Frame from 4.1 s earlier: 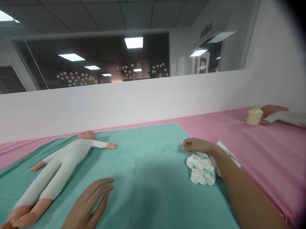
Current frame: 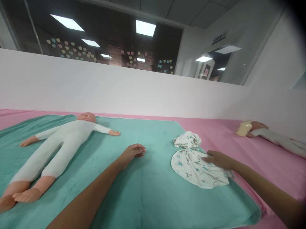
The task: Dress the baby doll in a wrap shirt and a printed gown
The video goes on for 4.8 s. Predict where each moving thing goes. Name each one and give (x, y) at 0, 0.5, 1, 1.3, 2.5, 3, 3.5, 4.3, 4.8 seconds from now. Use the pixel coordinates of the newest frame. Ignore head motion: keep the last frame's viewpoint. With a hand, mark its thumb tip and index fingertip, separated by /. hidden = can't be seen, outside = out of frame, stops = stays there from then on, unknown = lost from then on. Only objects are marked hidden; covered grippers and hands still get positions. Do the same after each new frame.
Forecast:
white baby wrap shirt: (198, 169) (151, 138) (152, 154) (150, 156) (143, 158) (144, 159) (143, 163) (143, 165) (147, 154)
right hand: (202, 158)/(208, 159) (180, 125)/(173, 123) (161, 140)/(157, 141) (155, 145)/(154, 148) (181, 139)/(180, 138) (177, 133)/(174, 135) (168, 163)/(165, 163) (154, 158)/(154, 160) (218, 152)/(205, 141)

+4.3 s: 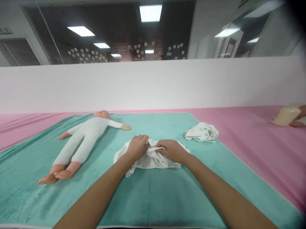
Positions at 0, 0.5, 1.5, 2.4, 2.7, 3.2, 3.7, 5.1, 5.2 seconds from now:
white baby wrap shirt: (152, 157) (147, 149) hidden (147, 167) (148, 150) (149, 144) (146, 139) stops
left hand: (146, 144)/(148, 143) (129, 104)/(149, 96) unknown
right hand: (160, 151)/(161, 153) (222, 144)/(208, 131) (220, 88)/(221, 109) (175, 136)/(181, 140) (168, 129)/(171, 131) (174, 124)/(178, 130) (183, 130)/(183, 131) (179, 140)/(176, 134) (181, 140)/(176, 134)

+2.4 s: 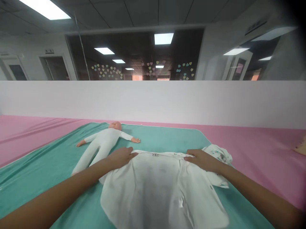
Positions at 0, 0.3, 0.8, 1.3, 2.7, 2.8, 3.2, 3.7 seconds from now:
white baby wrap shirt: (158, 188) (156, 167) (158, 160) (156, 155) (158, 157) (158, 157) (158, 158) (158, 161)
left hand: (137, 153)/(130, 158) (144, 143)/(139, 143) (146, 141)/(146, 140) (174, 168)/(176, 160) (182, 175)/(186, 170) (184, 178)/(188, 170) (187, 184)/(184, 184) (147, 149)/(148, 150)
right hand: (186, 157)/(192, 162) (177, 146)/(180, 148) (184, 142)/(188, 148) (194, 150)/(193, 150) (189, 160)/(185, 153) (191, 160)/(186, 153) (180, 162)/(176, 155) (176, 168)/(173, 158)

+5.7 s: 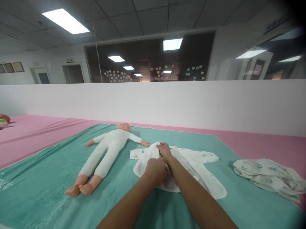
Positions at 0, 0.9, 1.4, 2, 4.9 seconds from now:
baby doll with white cloth body: (114, 141) (114, 141) (114, 141) (114, 141) (195, 163)
left hand: (165, 170)/(163, 173) (161, 161)/(160, 152) (168, 171)/(163, 159) (165, 180)/(167, 169) (176, 162)/(177, 162)

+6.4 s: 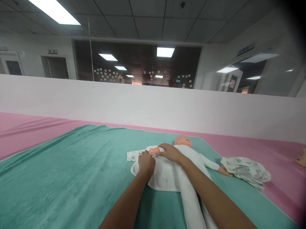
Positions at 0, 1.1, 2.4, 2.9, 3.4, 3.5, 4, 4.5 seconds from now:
white baby wrap shirt: (164, 170) (160, 171) (161, 171) (158, 170) (155, 167) (155, 168) (148, 170) (145, 167)
baby doll with white cloth body: (190, 165) (190, 165) (186, 166) (180, 163) (175, 161) (175, 162) (170, 164) (167, 163)
left hand: (152, 157)/(151, 155) (143, 153)/(146, 152) (152, 152)/(150, 155) (152, 152)/(150, 155) (151, 152)/(150, 155) (150, 151)/(149, 154) (148, 147)/(149, 150) (151, 148)/(151, 150)
right hand: (158, 153)/(157, 150) (155, 159)/(157, 153) (196, 156)/(192, 160) unknown

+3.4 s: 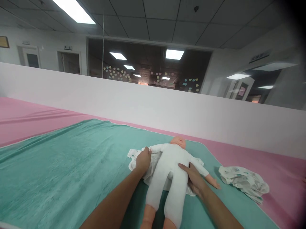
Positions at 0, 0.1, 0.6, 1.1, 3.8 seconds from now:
white baby wrap shirt: (153, 167) (153, 167) (146, 168) (143, 165) (162, 163)
baby doll with white cloth body: (173, 163) (174, 164) (168, 165) (165, 164) hidden
left hand: (150, 151)/(149, 154) (150, 151)/(149, 154) (149, 146)/(149, 149) (151, 147)/(151, 149) (160, 183)/(164, 180)
right hand: (181, 163)/(184, 156) (181, 164)/(184, 156) (176, 168)/(177, 154) (170, 165)/(169, 154) unknown

